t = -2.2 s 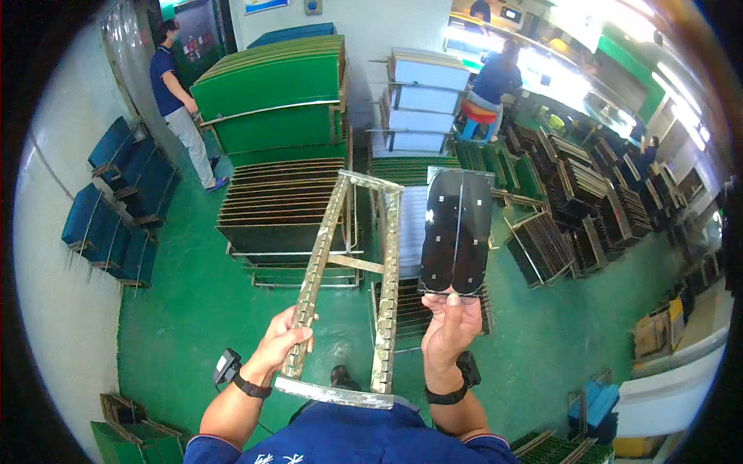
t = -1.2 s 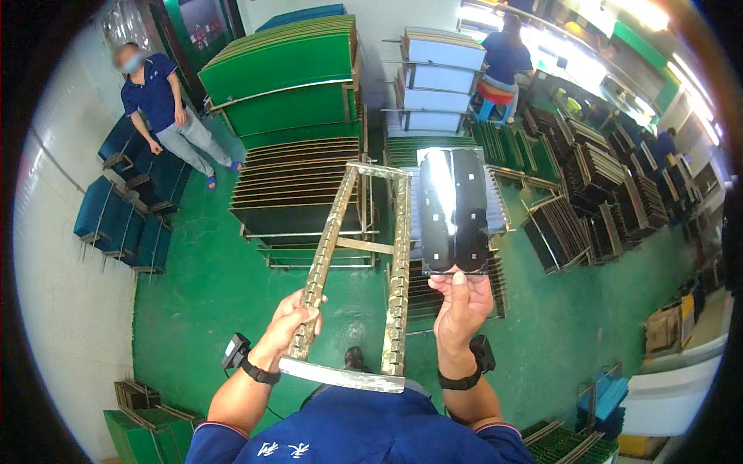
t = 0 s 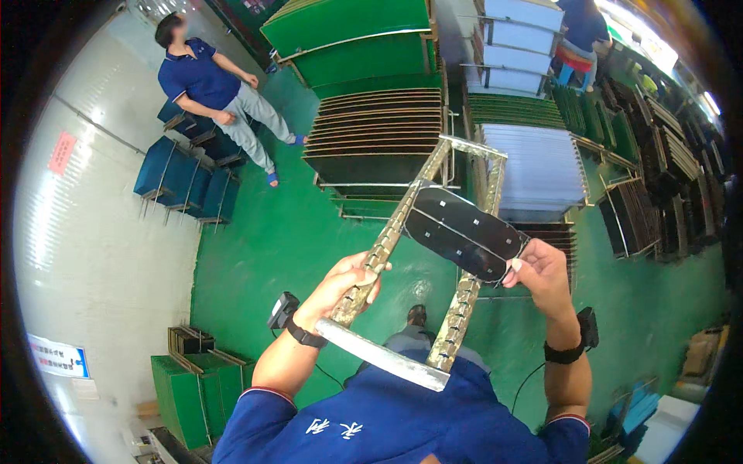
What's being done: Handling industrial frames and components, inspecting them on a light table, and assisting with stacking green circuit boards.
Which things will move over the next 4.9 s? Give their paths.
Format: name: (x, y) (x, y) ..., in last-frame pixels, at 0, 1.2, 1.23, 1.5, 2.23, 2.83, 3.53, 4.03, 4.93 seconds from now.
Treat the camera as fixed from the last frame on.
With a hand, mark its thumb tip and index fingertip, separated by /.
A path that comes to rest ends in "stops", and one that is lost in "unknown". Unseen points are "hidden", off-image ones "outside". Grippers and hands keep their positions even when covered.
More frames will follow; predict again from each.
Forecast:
slotted metal rack frame: (431, 249) (428, 262) (427, 261) (425, 261) (426, 262) (422, 264) (407, 244) (396, 239) (392, 235)
small black circuit panel: (464, 232) (452, 230) (452, 229) (449, 228) (448, 227) (444, 224) (421, 205) (407, 207) (397, 204)
left hand: (374, 273)/(390, 265) (375, 272)/(390, 267) (375, 272)/(390, 267) (376, 273)/(390, 269) (376, 271)/(389, 268) (376, 268)/(389, 268) (368, 268)/(378, 264) (372, 275)/(377, 266) (358, 269)/(367, 258)
right hand: (514, 262)/(517, 264) (503, 250)/(504, 253) (503, 250)/(504, 253) (499, 250)/(500, 253) (496, 249)/(497, 251) (492, 248)/(493, 249) (476, 220)/(473, 221) (460, 213)/(460, 215) (469, 228)/(463, 226)

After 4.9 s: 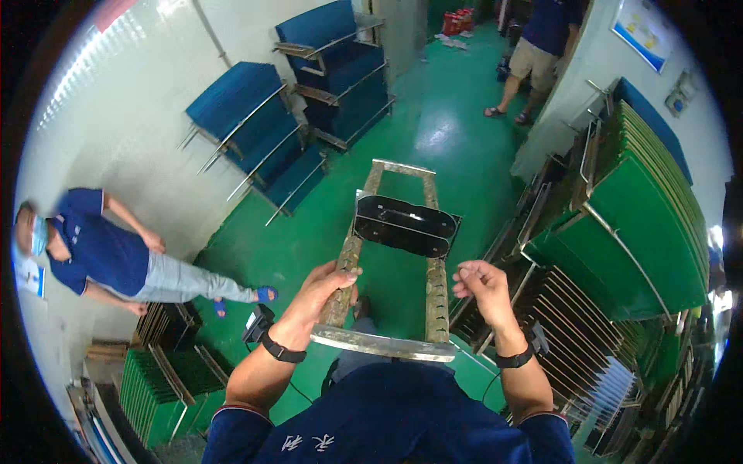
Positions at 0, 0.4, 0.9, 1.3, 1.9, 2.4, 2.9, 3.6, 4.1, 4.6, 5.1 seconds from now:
slotted metal rack frame: (392, 253) (394, 252) (397, 252) (400, 268) (408, 320) (435, 400) (403, 461) outside outside (435, 425) (439, 411)
small black circuit panel: (405, 225) (411, 234) (411, 232) (415, 244) (434, 297) (484, 387) (466, 454) outside (500, 428) (484, 361) (481, 341)
left hand: (352, 272)/(362, 269) (359, 273)/(367, 269) (361, 267)/(369, 265) (358, 284)/(363, 282) (357, 321)/(367, 314) (389, 375)/(405, 368) (375, 427)/(382, 423) (377, 460)/(379, 448) (406, 447)/(406, 434) (376, 421)/(385, 403) (378, 412)/(387, 397)
right hand: (466, 271)/(461, 269) (440, 307)/(427, 303) (428, 308)/(419, 309) (479, 286)/(473, 279) (491, 340)/(488, 318) outside/(523, 432) outside outside outside (516, 409)/(528, 393) (520, 387)/(530, 368)

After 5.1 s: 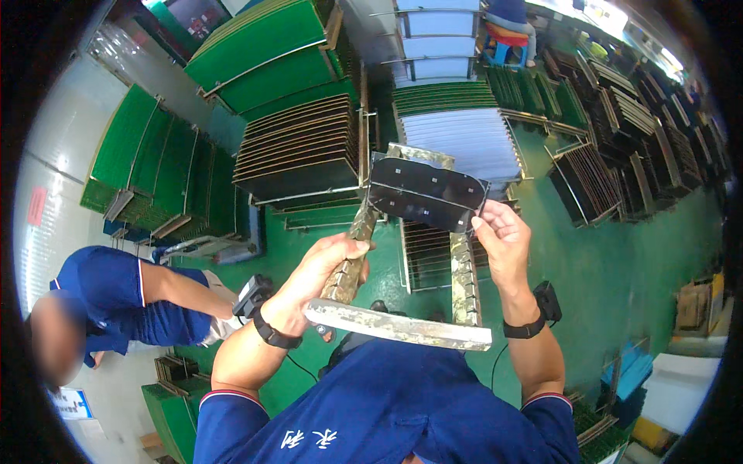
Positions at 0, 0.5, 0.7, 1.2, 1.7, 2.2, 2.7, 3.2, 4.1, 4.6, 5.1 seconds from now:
slotted metal rack frame: (410, 240) (408, 237) (407, 236) (394, 235) (381, 230) (385, 216) (404, 203) (450, 224) (525, 330) (645, 274) hidden
small black circuit panel: (426, 194) (423, 192) (421, 193) (419, 192) (407, 188) (421, 168) (474, 156) (537, 232) outside outside hidden
left hand: (362, 243)/(373, 247) (361, 244)/(372, 247) (359, 245)/(371, 247) (362, 245)/(373, 247) (356, 245)/(368, 247) (357, 243)/(368, 244) (348, 256)/(360, 260) (361, 256)/(373, 256) (483, 261)/(478, 273) (579, 245)/(568, 252) (709, 272)/(703, 286)
right hand: (477, 220)/(477, 203) (473, 216)/(473, 199) (474, 213)/(471, 198) (478, 207)/(469, 198) (466, 195)/(458, 194) (478, 173)/(471, 172) (535, 163)/(527, 162) (592, 267)/(584, 266) outside outside unknown

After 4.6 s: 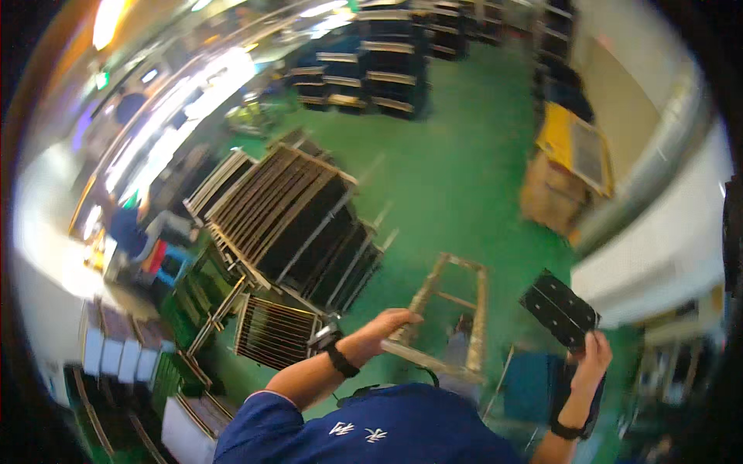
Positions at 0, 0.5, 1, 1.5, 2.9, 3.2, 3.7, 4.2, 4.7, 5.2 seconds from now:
slotted metal rack frame: (448, 316) (508, 148) (365, 174) (289, 117) (224, 89) (228, 95) (226, 100) stops
small black circuit panel: (561, 311) (576, 95) (424, 107) (311, 38) (233, 36) (223, 59) (219, 76) (218, 87) stops
left hand: (413, 317)/(415, 324) (463, 212)/(469, 219) (347, 193)/(355, 196) (282, 128)/(289, 128) (221, 95)/(222, 96) (223, 103)/(224, 105) (225, 107)/(225, 110) (222, 108)/(220, 111) (202, 102)/(210, 103) (210, 100)/(213, 100)
right hand: (588, 333)/(583, 331) (603, 149)/(599, 152) (456, 99)/(453, 102) (330, 32)/(329, 33) (244, 30)/(243, 31) (232, 50)/(231, 51) (227, 65)/(226, 67) (226, 78)/(226, 79) stops

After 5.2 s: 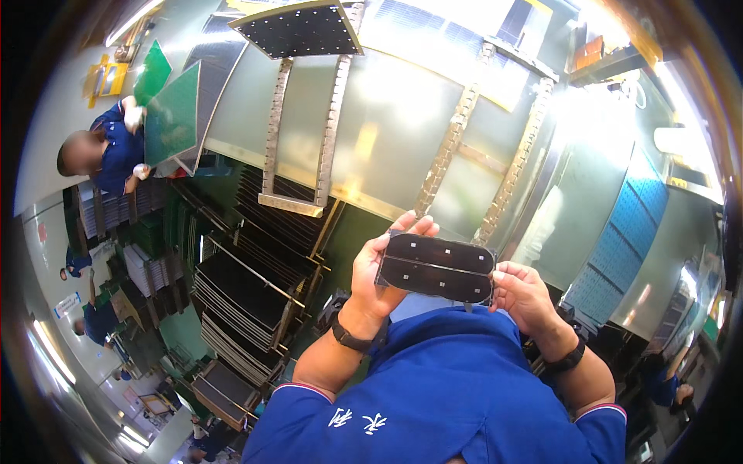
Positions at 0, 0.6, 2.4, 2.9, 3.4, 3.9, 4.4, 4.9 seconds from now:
small black circuit panel: (437, 268) (447, 266) (453, 262) (453, 260) (460, 262) (460, 263) (463, 245) (481, 251)
left hand: (387, 235)/(413, 213) (398, 229)/(427, 209) (403, 226)/(427, 204) (401, 224)/(427, 201) (411, 223)/(436, 199) (416, 227)/(441, 202) (402, 206)/(435, 175) (412, 199)/(455, 162)
right hand: (498, 272)/(492, 274) (518, 269)/(525, 241) (488, 326)/(503, 323) (492, 325)/(503, 321) (432, 322)/(430, 314) (426, 324)/(423, 314) (500, 298)/(527, 213) (521, 310)/(551, 235)

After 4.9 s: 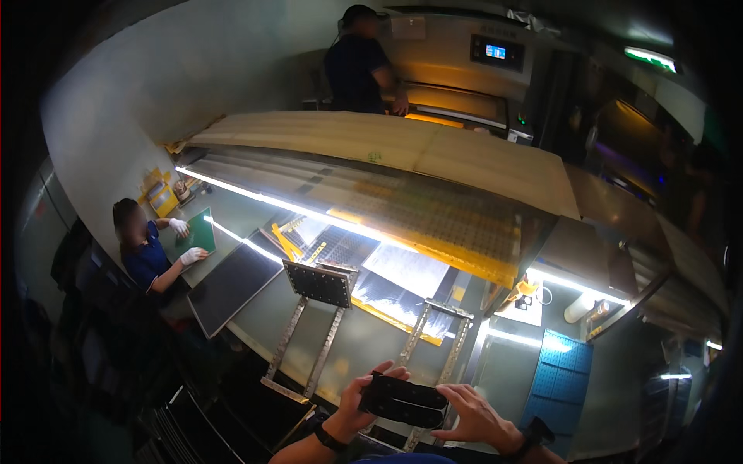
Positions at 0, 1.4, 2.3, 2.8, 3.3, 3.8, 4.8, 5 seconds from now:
small black circuit panel: (405, 401) (425, 244) (562, 108) (551, 122) (535, 139) (531, 132) (535, 120) (532, 123)
left hand: (371, 377)/(392, 364) (342, 395)/(354, 392) (342, 403)/(352, 398) (347, 404)/(356, 399) (356, 403)/(365, 397) stops
right hand: (435, 432)/(442, 389) (484, 290)/(505, 248) (539, 144)/(557, 146) (538, 149)/(552, 150) (532, 153)/(553, 153) (526, 154)/(548, 150) (532, 142)/(555, 122) (533, 145)/(557, 125)

